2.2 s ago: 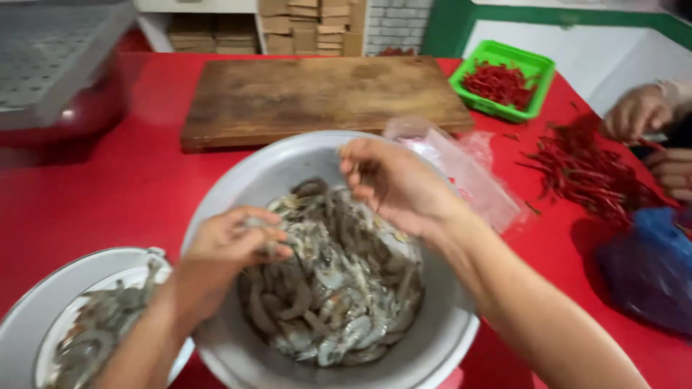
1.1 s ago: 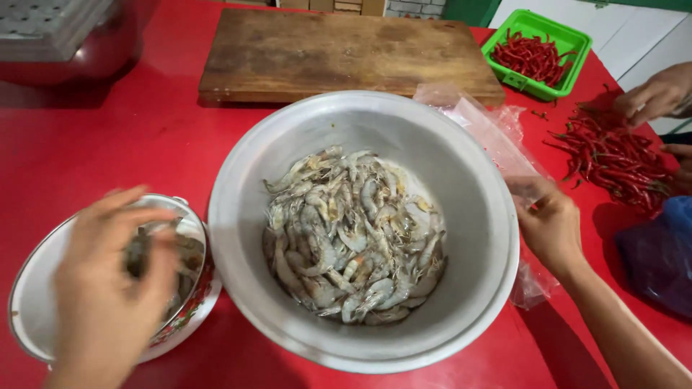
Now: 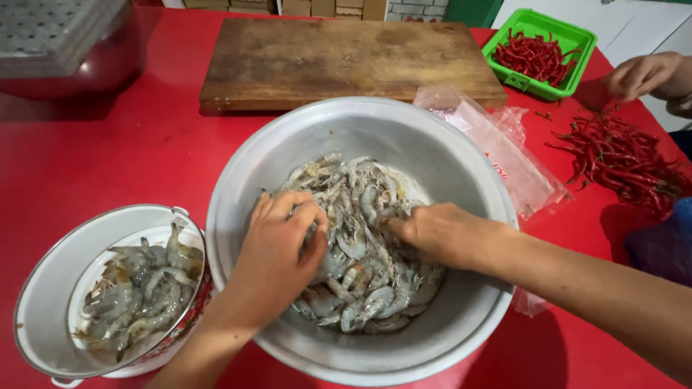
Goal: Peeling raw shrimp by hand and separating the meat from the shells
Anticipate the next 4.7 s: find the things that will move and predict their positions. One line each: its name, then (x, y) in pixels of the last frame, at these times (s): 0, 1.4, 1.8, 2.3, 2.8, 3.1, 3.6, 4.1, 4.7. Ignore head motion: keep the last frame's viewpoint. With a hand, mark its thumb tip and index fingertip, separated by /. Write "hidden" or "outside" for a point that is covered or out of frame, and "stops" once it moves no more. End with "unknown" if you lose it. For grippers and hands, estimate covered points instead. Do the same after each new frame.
left hand: (327, 232)/(323, 231) (328, 220)/(331, 216) (329, 228)/(323, 234) (330, 223)/(327, 229) (328, 219)/(336, 212) (327, 217)/(338, 211) (345, 229)/(337, 217) (336, 217)/(333, 212) (335, 216)/(337, 209)
right hand: (423, 248)/(403, 229) (340, 206)/(348, 205) (353, 222)/(362, 219) (355, 222)/(350, 218) (357, 214)/(350, 207) (362, 219)/(352, 205) (356, 219)/(352, 201) (349, 209)/(341, 199) (362, 207)/(352, 200)

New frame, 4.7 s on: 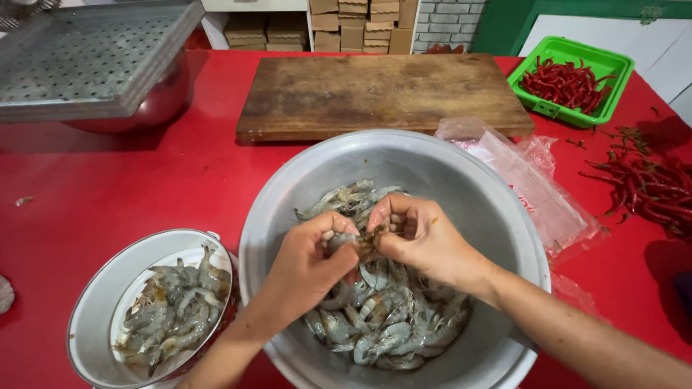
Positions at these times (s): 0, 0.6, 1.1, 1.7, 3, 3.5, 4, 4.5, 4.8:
raw grey shrimp: (346, 241) (335, 234) (339, 231) (342, 228) (341, 240) (343, 239) (344, 235) (348, 234) (348, 239)
shrimp head: (370, 238) (419, 195) (583, 272) hidden hidden hidden hidden hidden hidden
left hand: (355, 247)/(357, 241) (336, 246)/(342, 227) (342, 238)/(346, 230) (340, 236)/(345, 247) (342, 249)/(342, 260) (341, 245)/(354, 255) (341, 244)/(344, 255) (347, 240)/(355, 253) (348, 245)/(357, 257)
right hand: (382, 239)/(372, 232) (427, 187)/(407, 178) (594, 271)/(588, 254) (629, 261)/(634, 252) (349, 250)/(353, 242) (364, 245)/(356, 235) (361, 240)/(350, 228) (361, 234)/(352, 230) (362, 242)/(359, 236)

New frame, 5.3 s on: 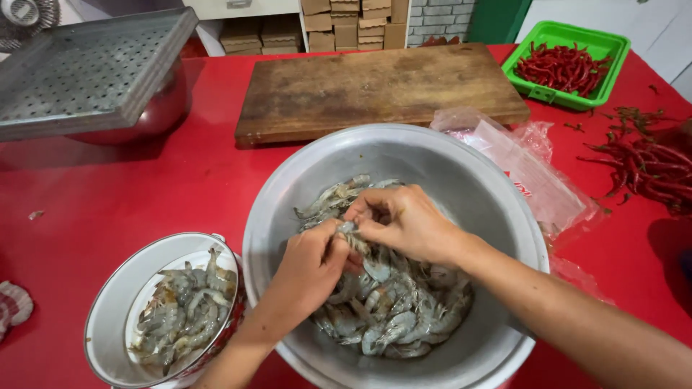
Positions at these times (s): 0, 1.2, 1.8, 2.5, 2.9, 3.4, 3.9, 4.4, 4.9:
raw grey shrimp: (350, 232) (343, 226) (349, 228) (340, 222) (338, 223) (336, 221) (336, 218) (343, 206) (346, 212)
left hand: (340, 239)/(345, 255) (333, 234)/(348, 242) (337, 229)/(353, 237) (356, 231)/(348, 234) (348, 230)/(352, 228) (347, 231)/(351, 228) (346, 228)/(350, 225) (358, 224)/(325, 200) (347, 229)/(346, 222)
right hand: (360, 225)/(350, 224) (349, 232)/(339, 219) (366, 222)/(346, 217) (359, 223)/(352, 203) (360, 231)/(352, 217) (351, 223)/(344, 220) (354, 227)/(348, 213) (360, 205)/(363, 205) (354, 219)/(356, 213)

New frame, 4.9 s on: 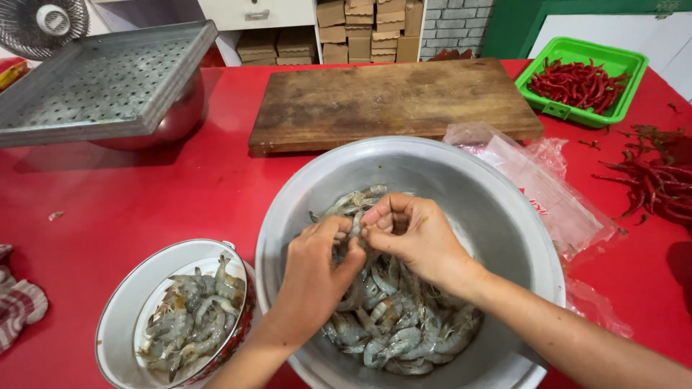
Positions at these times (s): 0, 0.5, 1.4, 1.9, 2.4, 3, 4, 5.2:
raw grey shrimp: (356, 226) (354, 236) (356, 240) (348, 232) (362, 235) (358, 233) (352, 238) (360, 235)
left hand: (357, 243)/(356, 236) (350, 247)/(352, 242) (349, 236)/(358, 241) (351, 239)/(357, 246) (356, 246)/(352, 253) (339, 242)/(340, 257) (351, 250)/(343, 256) (356, 243)/(357, 250)
right hand: (364, 233)/(366, 228) (376, 242)/(371, 237) (385, 216)/(376, 223) (355, 237)/(353, 234) (370, 244)/(368, 231) (391, 239)/(390, 237) (369, 243)/(363, 232) (370, 234)/(363, 227)

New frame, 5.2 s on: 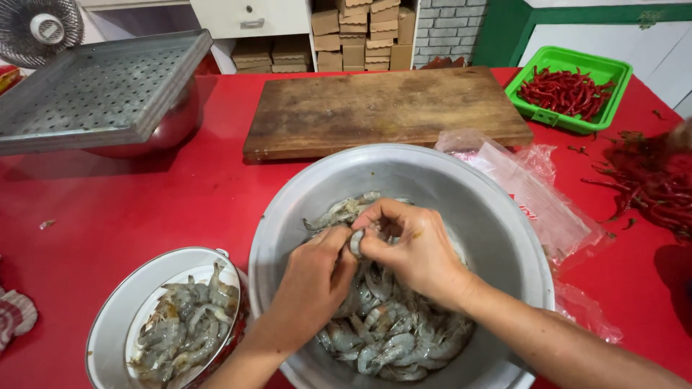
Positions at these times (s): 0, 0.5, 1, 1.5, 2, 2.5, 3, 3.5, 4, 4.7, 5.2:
raw grey shrimp: (356, 242) (348, 249) (351, 255) (345, 230) (340, 224) (344, 232) (345, 232) (345, 245) (344, 254) (341, 255) (336, 249)
left hand: (351, 250)/(353, 257) (348, 249)/(357, 276) (349, 242)/(340, 272) (332, 234)/(332, 252) (333, 230)/(339, 228) (327, 234)/(332, 237) (341, 246)/(339, 242) (344, 242)/(349, 248) (342, 247)/(347, 252) (354, 262)/(352, 260) (341, 254)/(347, 260)
right hand: (365, 241)/(358, 234) (363, 239)/(362, 237) (366, 245)/(353, 234) (379, 225)/(375, 238) (345, 250)/(346, 227) (345, 238)/(346, 239) (348, 243)/(352, 253) (352, 253)/(363, 259) (356, 260)/(364, 259) (355, 250)/(350, 242) (369, 222)/(364, 223)

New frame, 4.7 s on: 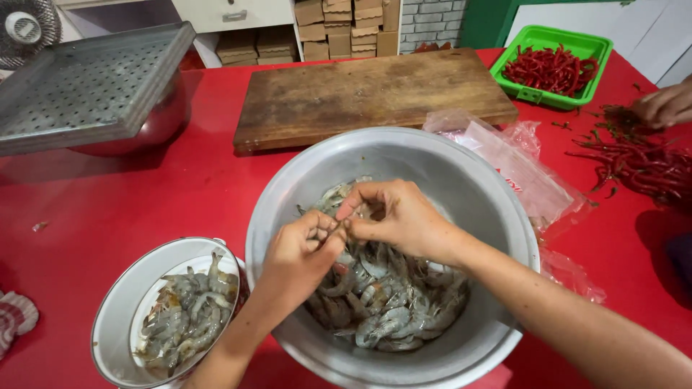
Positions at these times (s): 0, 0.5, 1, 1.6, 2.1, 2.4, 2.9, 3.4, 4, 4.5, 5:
raw grey shrimp: (333, 233) (328, 227) (331, 236) (237, 262) (159, 309) (173, 300) hidden hidden hidden hidden hidden
raw grey shrimp: hidden hidden hidden hidden hidden hidden hidden hidden (425, 247) (431, 255) (349, 236)
left hand: (346, 239)/(344, 238) (333, 233)/(339, 238) (329, 235)/(334, 234) (227, 246)/(230, 238) (148, 307)/(134, 305) (165, 304)/(157, 297) (170, 300)/(166, 287) (216, 282)/(223, 270) (350, 279)/(349, 270) (356, 276)/(358, 270) (377, 251)/(383, 261)
right hand: (346, 227)/(341, 220) (359, 200)/(353, 201) (346, 231)/(348, 230) (589, 211)/(568, 205) (529, 212)/(525, 193) (534, 228)/(524, 197) (555, 236)/(549, 234) (590, 226)/(584, 224) (446, 275)/(447, 248) (439, 260)/(446, 264) (354, 216)/(342, 208)

